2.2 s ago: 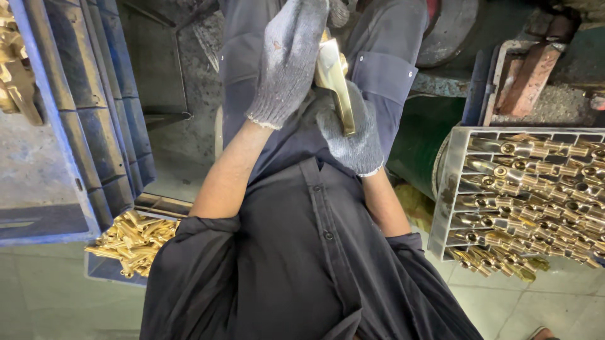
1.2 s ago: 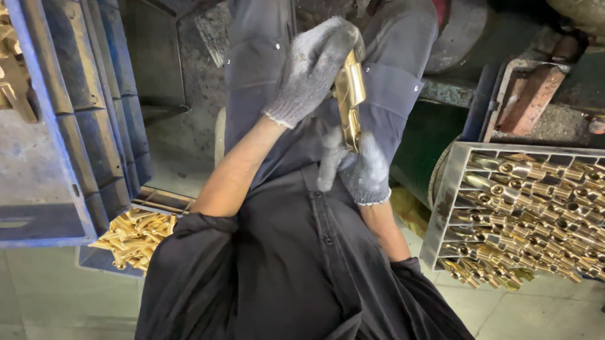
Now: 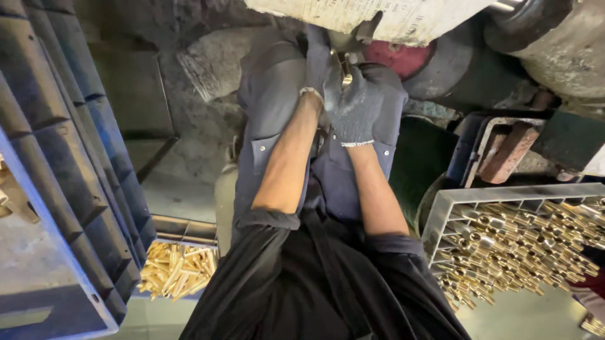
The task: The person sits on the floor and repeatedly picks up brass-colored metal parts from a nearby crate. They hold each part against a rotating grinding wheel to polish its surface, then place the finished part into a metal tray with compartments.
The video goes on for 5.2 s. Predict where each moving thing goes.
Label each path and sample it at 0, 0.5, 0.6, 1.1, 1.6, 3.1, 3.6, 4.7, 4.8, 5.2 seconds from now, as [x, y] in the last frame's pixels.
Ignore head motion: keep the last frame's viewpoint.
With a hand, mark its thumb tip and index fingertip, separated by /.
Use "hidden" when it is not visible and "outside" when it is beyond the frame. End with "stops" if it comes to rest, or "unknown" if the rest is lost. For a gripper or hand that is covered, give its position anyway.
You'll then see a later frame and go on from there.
brass faucet body: [344, 68] [355, 71] [355, 68] [346, 136] [361, 172] [320, 95] [331, 102] [349, 171] stops
left hand: [326, 37]/[335, 17] [339, 49]/[340, 24] [341, 45]/[340, 22] [328, 84]/[340, 93] [356, 142]/[376, 133] [289, 63]/[311, 72] [309, 67]/[322, 72] [325, 139]/[343, 124] [326, 139]/[342, 121] [338, 141]/[355, 124]
right hand: [334, 76]/[345, 65] [341, 69]/[351, 58] [340, 67]/[350, 56] [343, 155]/[353, 142] [347, 197]/[362, 179] [317, 122]/[319, 110] [318, 120]/[322, 107] [355, 202]/[362, 180] [353, 202]/[362, 182] [349, 211]/[359, 177]

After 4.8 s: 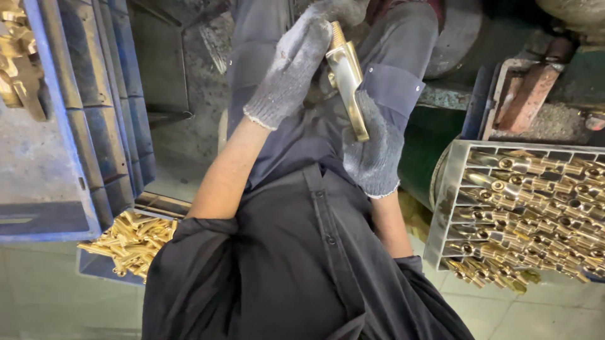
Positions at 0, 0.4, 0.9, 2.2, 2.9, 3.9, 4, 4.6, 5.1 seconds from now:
brass faucet body: [346, 80] [351, 78] [365, 89] outside [347, 2] [358, 6] [358, 10] [366, 100] [364, 93]
left hand: [322, 31]/[343, 18] [334, 25]/[357, 18] [334, 50]/[375, 24] outside outside/[324, 2] outside/[333, 7] outside/[333, 14] [364, 43]/[376, 44] [366, 32]/[383, 39]
right hand: [352, 124]/[363, 96] [347, 131]/[360, 97] [363, 124]/[391, 111] [368, 3]/outside [364, 3]/outside outside [382, 12]/[389, 12] [347, 137]/[371, 129] [333, 130]/[360, 124]

